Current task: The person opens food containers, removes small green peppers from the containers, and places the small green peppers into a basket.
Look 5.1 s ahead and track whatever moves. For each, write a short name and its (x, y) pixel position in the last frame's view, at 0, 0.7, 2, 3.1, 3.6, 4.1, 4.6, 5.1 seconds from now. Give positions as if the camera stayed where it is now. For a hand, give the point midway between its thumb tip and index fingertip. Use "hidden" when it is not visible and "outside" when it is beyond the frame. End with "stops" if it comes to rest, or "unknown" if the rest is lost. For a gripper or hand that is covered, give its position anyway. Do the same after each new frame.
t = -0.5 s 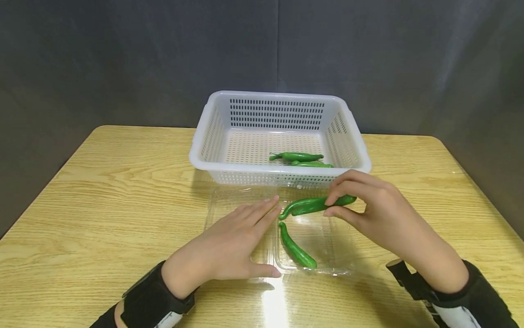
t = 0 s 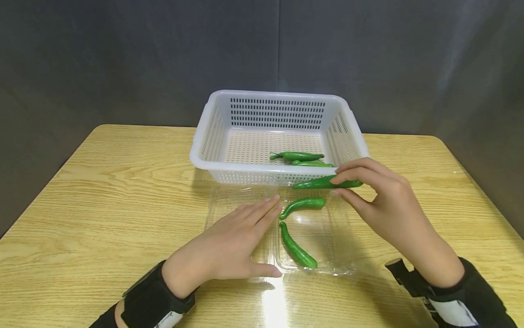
straight green pepper: (326, 182) (332, 166) (333, 162) (324, 161) stops
right hand: (331, 189) (342, 170) (341, 169) (331, 181) (315, 214) (310, 242) (305, 251) (296, 247)

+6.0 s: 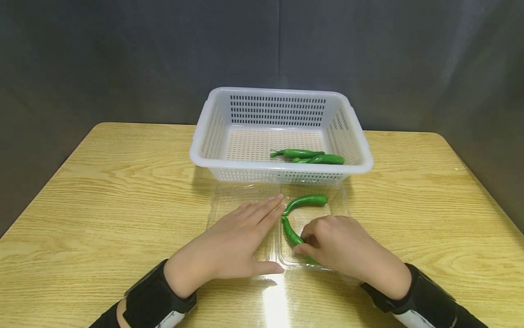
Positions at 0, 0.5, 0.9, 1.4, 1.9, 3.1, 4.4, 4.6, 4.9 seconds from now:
thick curved green pepper: (297, 242) (299, 230) (302, 224) (307, 216) (311, 206) (331, 172) (334, 162) (331, 161) (324, 162)
right hand: (298, 246) (299, 232) (302, 226) (308, 221) (313, 211) (333, 174) (344, 162) stops

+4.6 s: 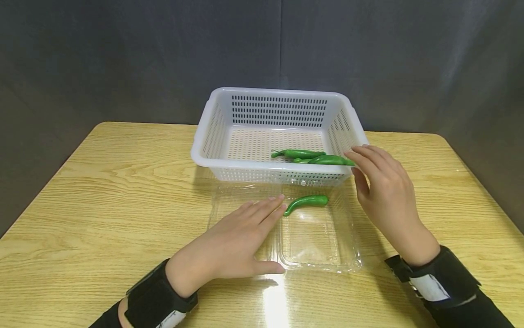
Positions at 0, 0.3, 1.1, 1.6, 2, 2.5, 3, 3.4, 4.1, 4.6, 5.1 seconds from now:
right hand: (347, 161) (345, 163) (332, 174) (323, 184) (314, 198) (310, 206) (309, 207) (306, 205) (307, 208) (309, 205) (313, 198)

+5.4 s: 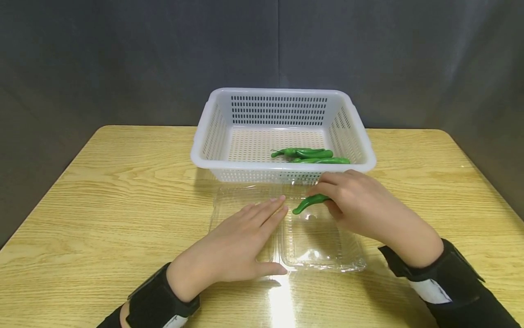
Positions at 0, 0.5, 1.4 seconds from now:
slender green pepper with a bent tip: (315, 199) (323, 190) hidden
right hand: (317, 195) (326, 187) unknown

